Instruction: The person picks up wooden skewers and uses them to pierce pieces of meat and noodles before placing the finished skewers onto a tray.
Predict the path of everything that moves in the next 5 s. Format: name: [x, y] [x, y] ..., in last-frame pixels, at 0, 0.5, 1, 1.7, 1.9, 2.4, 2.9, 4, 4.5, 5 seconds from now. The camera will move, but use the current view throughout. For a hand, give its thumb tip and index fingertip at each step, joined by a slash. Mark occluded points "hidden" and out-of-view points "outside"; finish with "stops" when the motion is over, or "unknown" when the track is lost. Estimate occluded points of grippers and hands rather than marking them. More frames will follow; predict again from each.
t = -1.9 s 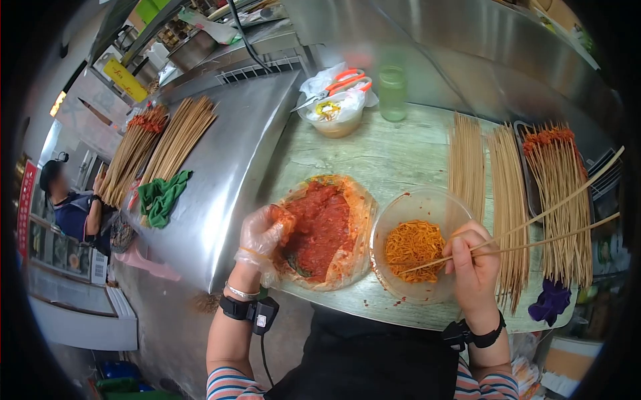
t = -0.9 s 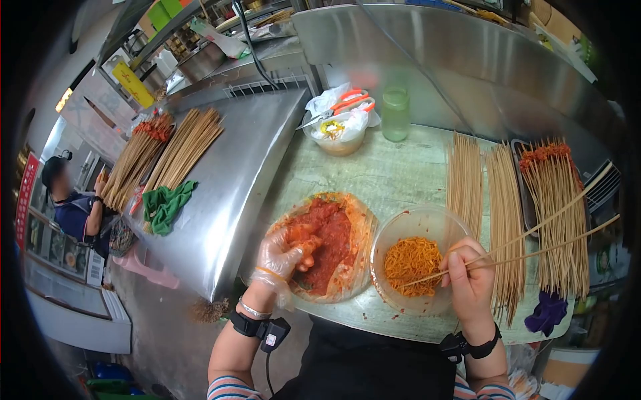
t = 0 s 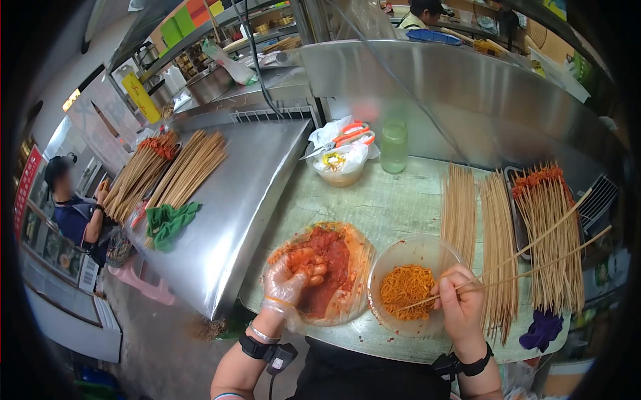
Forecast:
pair of wooden skewers: [503, 272] [510, 265] [506, 257] [510, 260] [505, 263] [504, 268] [500, 290] [514, 273] [505, 274] [510, 279]
piece of red marinated meat: [299, 258] [302, 264] [306, 262] [309, 259] [309, 271] [311, 270] [319, 268] [337, 279] stops
left hand: [305, 268]/[311, 254] [307, 266]/[312, 263] [313, 275]/[317, 258] [319, 277]/[320, 254] [318, 279]/[321, 263] [319, 273]/[323, 263] [327, 277]/[329, 262] [337, 279]/[340, 273] [335, 277]/[339, 270] [331, 275]/[338, 268]
right hand: [442, 280]/[437, 293] [440, 283]/[437, 294] [439, 285]/[437, 295] [444, 284]/[437, 300] [444, 283]/[437, 297] [444, 280]/[437, 295] [442, 290]/[436, 305] [441, 265]/[431, 279] [491, 256]/[468, 270] [470, 265]/[453, 280]

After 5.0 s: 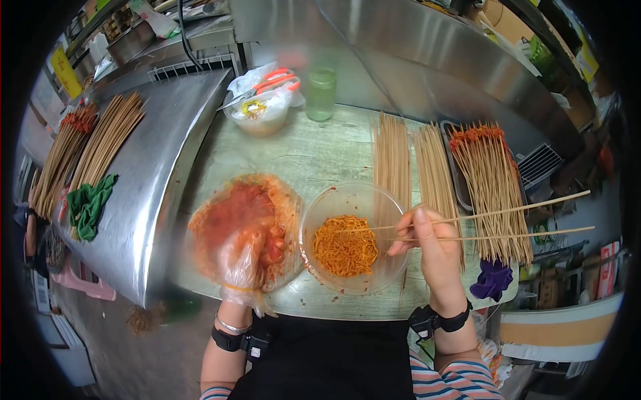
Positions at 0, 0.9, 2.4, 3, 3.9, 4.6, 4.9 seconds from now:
pair of wooden skewers: [467, 227] [458, 231] [454, 248] [435, 250] [462, 227] [460, 234] [473, 259]
piece of red marinated meat: [260, 236] [263, 237] [275, 251] [278, 257] [268, 242] stops
left hand: [258, 234]/[264, 226] [258, 237]/[261, 230] [271, 256]/[276, 238] [277, 260]/[283, 240] [266, 245]/[268, 231] [266, 244]/[269, 228] [260, 242]/[273, 235]
right hand: [420, 211]/[400, 229] [423, 209]/[399, 224] [430, 228]/[402, 244] [418, 230]/[387, 249] [391, 222]/[379, 240] [450, 211]/[423, 227] [449, 235]/[417, 250]

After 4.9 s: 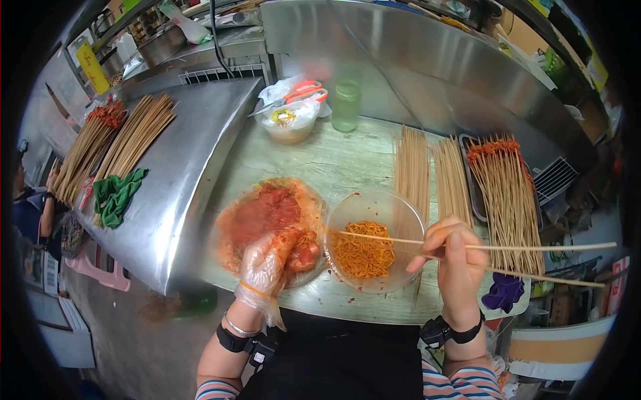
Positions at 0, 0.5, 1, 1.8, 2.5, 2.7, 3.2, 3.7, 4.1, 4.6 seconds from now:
pair of wooden skewers: [479, 256] [463, 278] [468, 249] [442, 243] [437, 226] [439, 225] [441, 229] [414, 311] [396, 319] [381, 330]
piece of red marinated meat: [294, 238] [304, 255] [297, 248] [304, 255] [304, 259] [305, 255] [304, 244] [293, 237] [288, 232] [291, 237]
left hand: [287, 238]/[299, 233] [294, 251]/[306, 241] [292, 253]/[297, 238] [303, 257]/[308, 239] [307, 259]/[309, 239] [303, 258]/[307, 237] [292, 244]/[302, 233] [269, 233]/[283, 216] [278, 235]/[282, 216] [281, 237]/[284, 220]
right hand: [458, 233]/[430, 247] [423, 260]/[398, 273] [437, 227]/[412, 246] [443, 222]/[415, 238] [444, 203]/[419, 223] [442, 203]/[419, 221] [450, 208]/[421, 223] [400, 320]/[387, 294] [365, 310]/[357, 298] [324, 294]/[322, 285]

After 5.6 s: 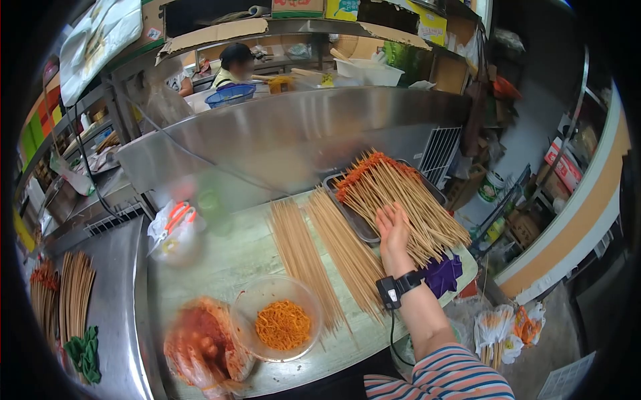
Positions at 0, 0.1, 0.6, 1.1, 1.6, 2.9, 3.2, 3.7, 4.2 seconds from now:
pair of wooden skewers: hidden hidden hidden [329, 249] [339, 228] [321, 292] stops
piece of red marinated meat: hidden hidden hidden hidden hidden hidden [181, 339] [164, 341] [169, 343]
left hand: [190, 345]/[182, 333] [191, 347]/[181, 335] [194, 343]/[187, 332] [195, 343]/[190, 332] [195, 343]/[190, 332] [204, 339]/[196, 340] [193, 350]/[189, 348] [173, 347]/[170, 344] [173, 342]/[173, 333]
right hand: [400, 208]/[393, 203] [384, 214]/[376, 212] [317, 265]/[322, 262] [323, 245]/[326, 251] [342, 210]/[338, 215] [280, 318]/[285, 324] stops

